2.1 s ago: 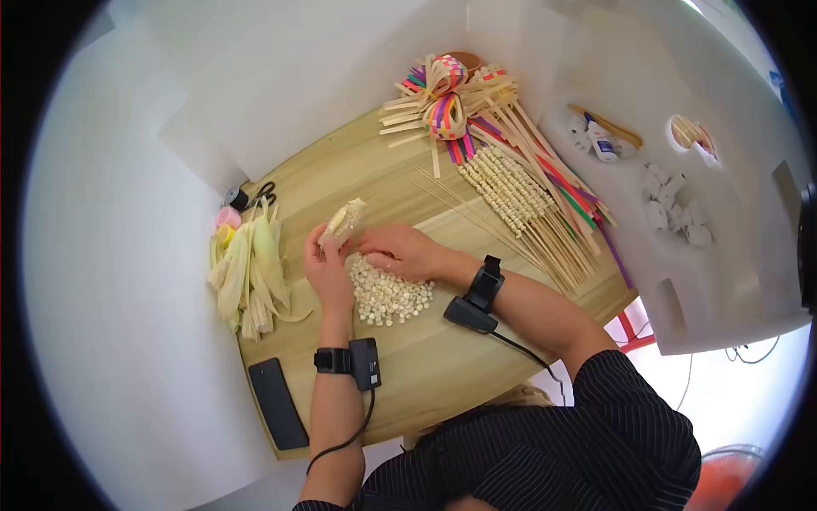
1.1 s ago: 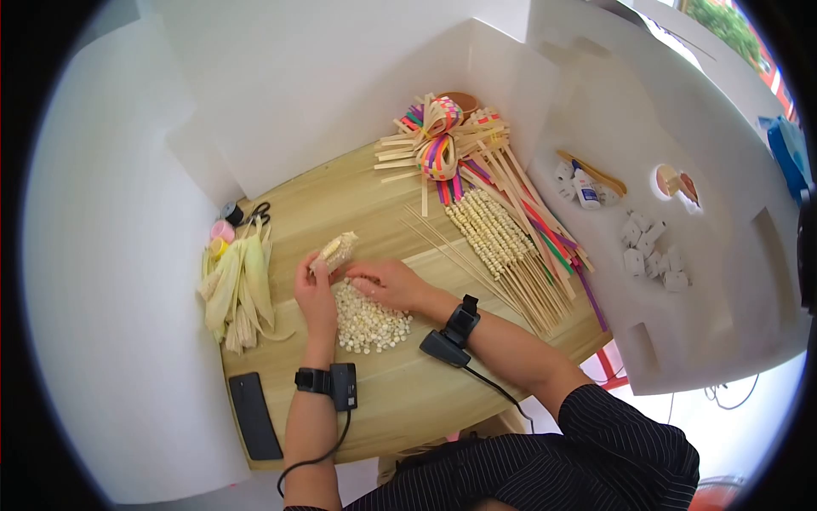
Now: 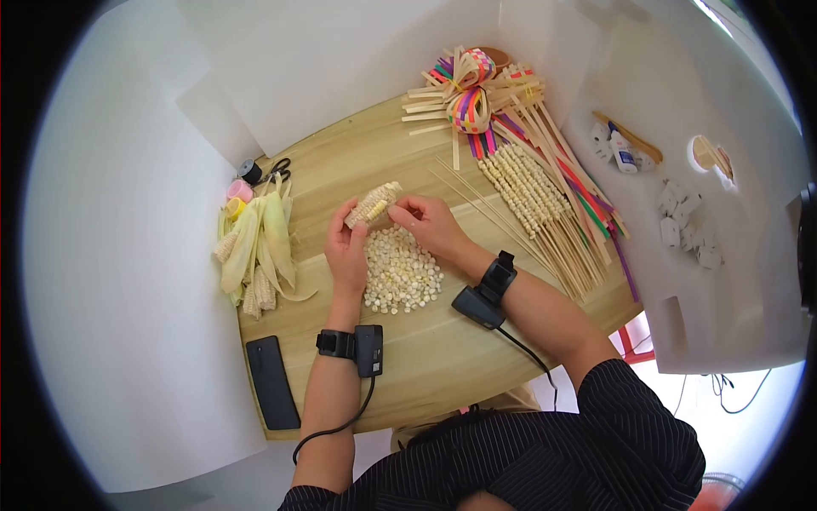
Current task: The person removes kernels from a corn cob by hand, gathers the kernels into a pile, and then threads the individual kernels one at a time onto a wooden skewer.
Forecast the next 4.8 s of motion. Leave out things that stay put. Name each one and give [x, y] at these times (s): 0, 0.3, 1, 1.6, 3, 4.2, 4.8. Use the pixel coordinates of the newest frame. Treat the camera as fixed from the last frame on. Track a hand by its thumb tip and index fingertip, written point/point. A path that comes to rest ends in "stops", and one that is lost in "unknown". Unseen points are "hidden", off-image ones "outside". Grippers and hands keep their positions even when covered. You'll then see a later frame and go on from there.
pale corn cob: [373, 204] [377, 206] [368, 212] [364, 219] [368, 220] [348, 219] [359, 220]
left hand: [362, 220]/[355, 201] [379, 227]/[365, 198] [367, 219]/[344, 199] [357, 215]/[346, 202] [363, 215]/[353, 199] [332, 214]/[337, 204] [345, 214]/[346, 202]
right hand: [392, 210]/[393, 216] [393, 209]/[397, 214] [394, 217]/[389, 197] [388, 225]/[381, 214] [387, 228]/[389, 220] [396, 204]/[391, 208] [384, 222]/[380, 212]

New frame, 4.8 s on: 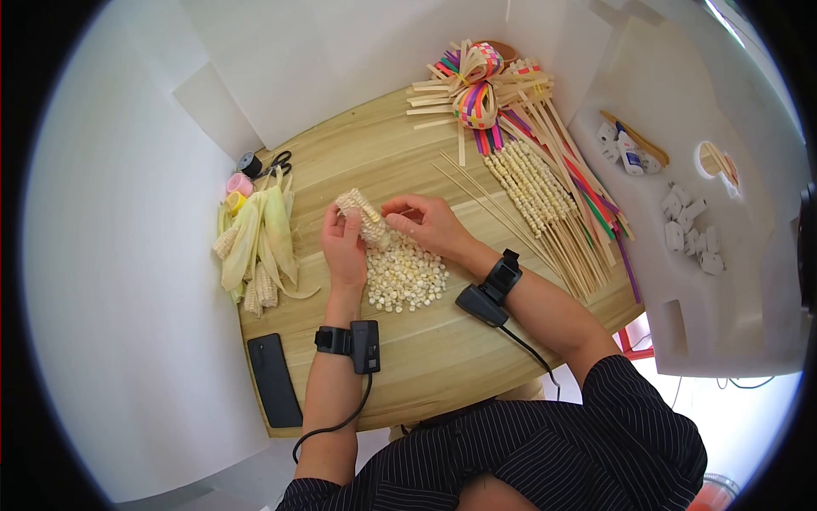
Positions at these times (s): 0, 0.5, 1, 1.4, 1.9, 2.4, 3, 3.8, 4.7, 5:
left hand: [349, 210]/[349, 198] [371, 214]/[359, 195] [370, 214]/[361, 197] [349, 210]/[352, 195] [351, 209]/[350, 195] [375, 214]/[361, 192] [368, 214]/[360, 194] [351, 209]/[348, 195] [378, 213]/[365, 190] [374, 214]/[366, 194]
right hand: [389, 219]/[385, 208] [390, 227]/[387, 217] [397, 220]/[393, 215] [395, 227]/[393, 223] [388, 225]/[394, 218] [390, 226]/[397, 218] [392, 219]/[394, 216] [388, 236]/[398, 237] [393, 224]/[398, 216] [394, 227]/[398, 217]

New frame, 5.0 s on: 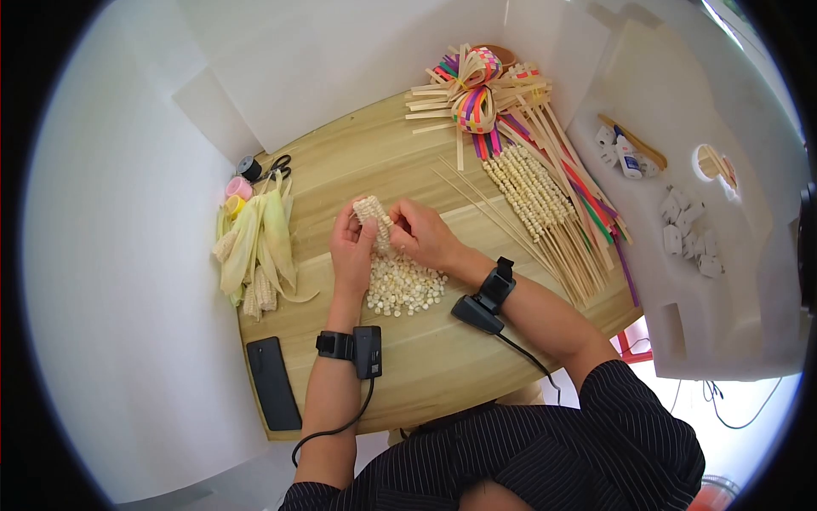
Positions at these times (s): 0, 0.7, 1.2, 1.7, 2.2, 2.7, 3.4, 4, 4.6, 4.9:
left hand: [373, 219]/[365, 199] [369, 219]/[365, 201] [369, 219]/[362, 199] [370, 219]/[369, 201] [370, 218]/[360, 196] [366, 219]/[368, 201] [356, 217]/[367, 204] [364, 217]/[357, 196] stops

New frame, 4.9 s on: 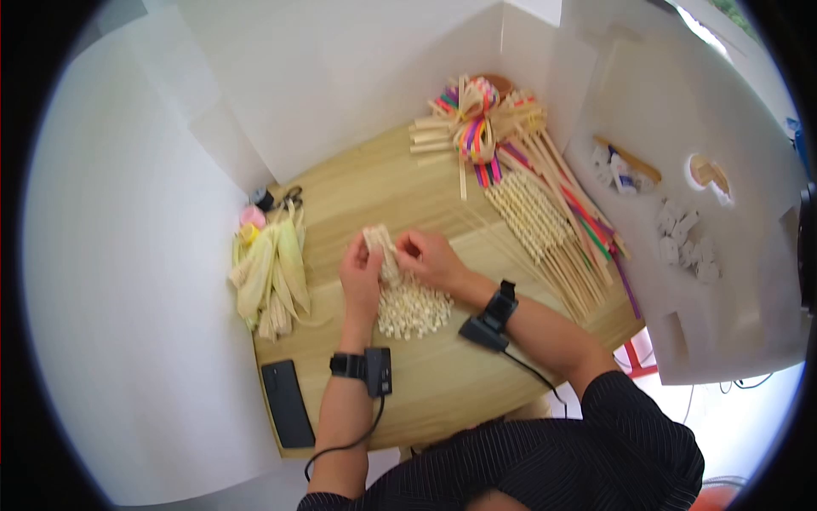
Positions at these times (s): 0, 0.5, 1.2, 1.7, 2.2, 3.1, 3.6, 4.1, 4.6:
pale corn cob: [382, 253] [374, 253] [363, 251] [364, 249] [375, 252] [387, 254] [363, 253] [349, 252] [346, 250]
left hand: [377, 244]/[371, 227] [362, 244]/[361, 229] [349, 243]/[351, 230] [350, 240]/[354, 230] [366, 242]/[361, 226] [389, 247]/[378, 225] [346, 244]/[358, 233] [332, 243]/[342, 235] [330, 243]/[338, 237]
right hand: [397, 254]/[402, 250] [399, 264]/[405, 262] [400, 271]/[398, 267] [404, 276]/[395, 274] [397, 256]/[398, 251] [403, 255]/[409, 250] [404, 250]/[406, 251] [386, 279]/[380, 266] [408, 305]/[397, 266]

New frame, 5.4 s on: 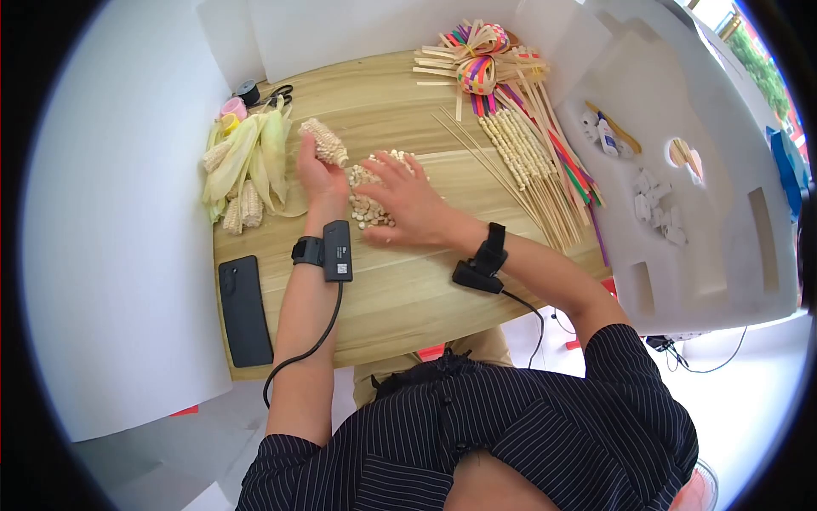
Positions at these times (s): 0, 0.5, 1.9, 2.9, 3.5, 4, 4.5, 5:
pale corn cob: [324, 142] [322, 142] [342, 137] [340, 141] [350, 142] [332, 117] [285, 137] [247, 157]
left hand: [306, 135]/[314, 128] [299, 134]/[311, 126] [323, 128]/[333, 120] [324, 128]/[331, 124] [340, 130]/[348, 121] [342, 115]/[315, 100] [247, 152]/[231, 134] [264, 178]/[266, 146]
right hand: [369, 232]/[362, 183] [372, 171]/[368, 153] [401, 156]/[401, 138] [434, 120]/[420, 120] [419, 129]/[410, 126] [428, 143]/[423, 148] [425, 138]/[420, 133] [424, 138]/[420, 134]

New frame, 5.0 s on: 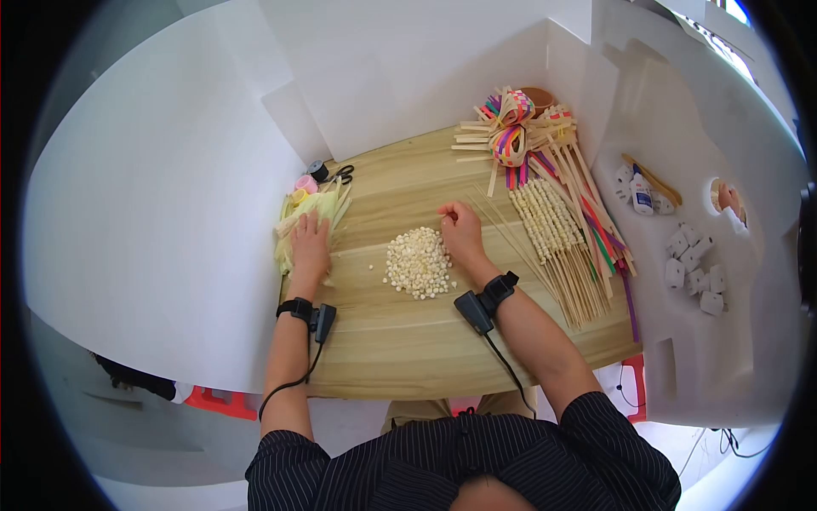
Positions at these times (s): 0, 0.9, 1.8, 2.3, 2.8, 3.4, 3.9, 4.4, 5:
left hand: [323, 245]/[325, 220] [328, 249]/[336, 232] [379, 227]/[385, 210] [369, 241]/[379, 221] [341, 263]/[346, 244] [395, 247]/[380, 231] [373, 236]/[362, 224] [336, 251]/[337, 239] [331, 255]/[331, 254]
right hand: [447, 217]/[443, 213] [445, 219]/[441, 216] [444, 219]/[441, 217] [444, 219]/[440, 217] [443, 220]/[439, 219] [445, 219]/[441, 216] [434, 220]/[428, 207] stops

